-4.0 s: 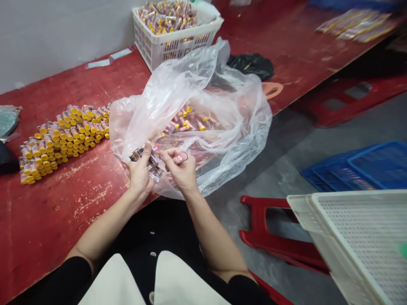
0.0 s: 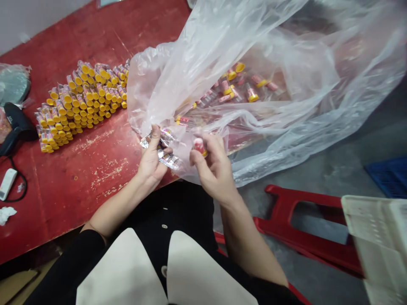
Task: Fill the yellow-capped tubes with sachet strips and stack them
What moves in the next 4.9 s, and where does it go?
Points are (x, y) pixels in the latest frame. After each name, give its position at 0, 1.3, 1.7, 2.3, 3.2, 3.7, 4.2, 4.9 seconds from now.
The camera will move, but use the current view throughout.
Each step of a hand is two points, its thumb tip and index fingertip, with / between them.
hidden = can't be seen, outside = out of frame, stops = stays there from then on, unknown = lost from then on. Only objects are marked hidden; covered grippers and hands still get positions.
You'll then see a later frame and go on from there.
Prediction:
bunch of printed sachet strips: (160, 151) (163, 157) (162, 157) (161, 156) (129, 147) (113, 159) (168, 141) (160, 155)
yellow-capped tube: hidden (202, 159) (203, 159) (191, 162) (139, 117) hidden hidden hidden
left hand: (161, 118)/(162, 132) (172, 135)/(168, 142) unknown

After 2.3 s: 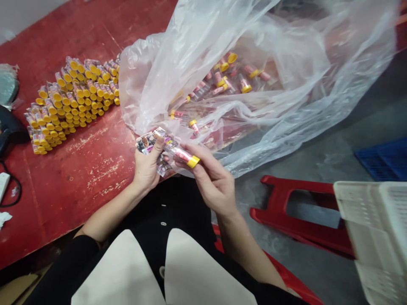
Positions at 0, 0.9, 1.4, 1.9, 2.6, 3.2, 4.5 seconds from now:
bunch of printed sachet strips: (154, 152) (122, 145) (107, 158) (160, 136) (153, 151) (154, 154) (129, 154)
yellow-capped tube: (184, 157) (130, 114) hidden hidden hidden hidden hidden
yellow-capped tube: hidden hidden hidden hidden (189, 144) (193, 153) (146, 149)
left hand: (171, 137)/(163, 136) (118, 122)/(119, 121) (103, 138)/(105, 140) (173, 116)/(164, 127) (158, 122)/(152, 136) (158, 119)/(157, 137) (149, 150)/(142, 143)
right hand: (191, 165)/(186, 146) (134, 115)/(134, 111) (150, 81)/(144, 76) unknown

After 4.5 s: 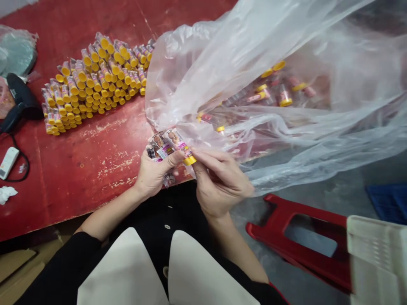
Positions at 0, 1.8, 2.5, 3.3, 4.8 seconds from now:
bunch of printed sachet strips: (160, 151) (183, 143) (181, 152) (187, 155) (135, 148)
yellow-capped tube: hidden (226, 134) (239, 150) (217, 159) hidden
left hand: (190, 151)/(174, 141) (201, 125)/(189, 133) (195, 123)/(183, 127) (214, 135)/(200, 139) (136, 126)/(137, 129)
right hand: (192, 160)/(193, 151) (235, 119)/(223, 121) (236, 152)/(239, 136) (226, 173)/(232, 164) (261, 76)/(256, 73)

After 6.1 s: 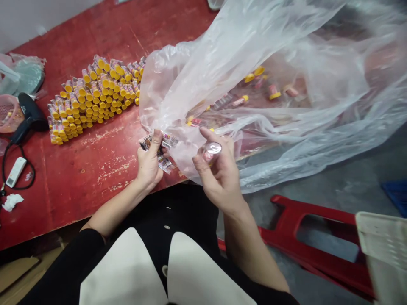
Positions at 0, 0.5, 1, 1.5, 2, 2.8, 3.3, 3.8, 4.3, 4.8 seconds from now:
bunch of printed sachet strips: (158, 151) (160, 150) (161, 154) (148, 148) (103, 139) (183, 141) (186, 146) (178, 144) (184, 144) (212, 143)
yellow-capped tube: (209, 152) (207, 160) (194, 151) (169, 145) (94, 86) hidden hidden hidden hidden hidden
yellow-capped tube: hidden hidden hidden hidden hidden (263, 113) (240, 153) (230, 154) (237, 153) (232, 140)
left hand: (162, 126)/(159, 143) (167, 126)/(162, 143) (177, 136)/(172, 144) (163, 137)/(157, 129) (92, 120)/(94, 120) (200, 118)/(188, 126) (209, 128)/(194, 135) (188, 117)/(179, 136) (212, 131)/(193, 133) (231, 130)/(220, 120)
right hand: (194, 156)/(199, 129) (193, 164)/(198, 147) (200, 166)/(199, 139) (177, 151)/(175, 145) (102, 90)/(98, 88) (246, 106)/(244, 106) (213, 138)/(214, 134) (218, 156)/(226, 135) (231, 162)/(239, 142) (244, 145)/(224, 130)

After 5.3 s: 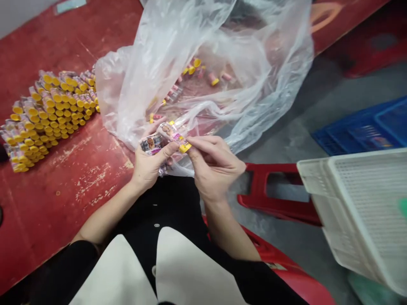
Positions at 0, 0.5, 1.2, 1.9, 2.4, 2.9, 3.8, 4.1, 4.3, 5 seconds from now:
bunch of printed sachet strips: (155, 147) (114, 147) (102, 158) (161, 140) (149, 146) (146, 150) (148, 151) (144, 152) (145, 152) (148, 155)
yellow-capped tube: (177, 139) (127, 132) hidden hidden hidden hidden hidden hidden hidden hidden
yellow-capped tube: hidden hidden hidden (194, 135) (185, 139) (180, 151) (183, 150) (184, 152) (186, 150) (171, 150)
left hand: (185, 142)/(167, 123) (125, 133)/(117, 120) (96, 138)/(101, 144) (171, 117)/(164, 122) (153, 120)/(148, 130) (152, 120)/(149, 126) (159, 133)/(152, 133) (154, 132)/(146, 137) (150, 129)/(146, 137) (160, 138)/(153, 140)
right hand: (189, 146)/(189, 140) (136, 137)/(134, 132) (190, 87)/(186, 83) (165, 134)/(174, 132) (165, 129)/(167, 125) (173, 155)/(175, 144) (169, 142)/(169, 144) (162, 147)/(166, 148) (171, 138)/(172, 150) (185, 149)/(174, 137)

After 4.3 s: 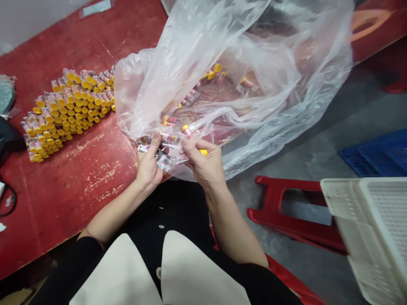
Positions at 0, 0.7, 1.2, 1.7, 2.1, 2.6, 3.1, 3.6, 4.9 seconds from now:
bunch of printed sachet strips: (156, 152) (159, 155) (146, 152) (104, 148) (76, 140) (111, 156) (162, 151) (171, 149) (155, 155)
yellow-capped tube: (200, 152) (184, 151) (163, 145) (115, 138) (69, 103) hidden hidden hidden hidden
yellow-capped tube: hidden hidden hidden hidden hidden hidden (226, 79) (196, 151) (188, 151)
left hand: (165, 129)/(158, 137) (174, 139)/(165, 141) (164, 146)/(157, 136) (116, 139)/(116, 140) (64, 121)/(69, 121) (108, 135)/(111, 140) (182, 128)/(168, 138) (184, 127)/(175, 134) (165, 131)/(162, 137)
right hand: (185, 139)/(184, 152) (200, 152)/(187, 139) (172, 157)/(169, 145) (128, 146)/(117, 136) (76, 105)/(72, 102) (209, 95)/(203, 94) (223, 83)/(222, 84) (186, 143)/(188, 144) (182, 155)/(180, 140)

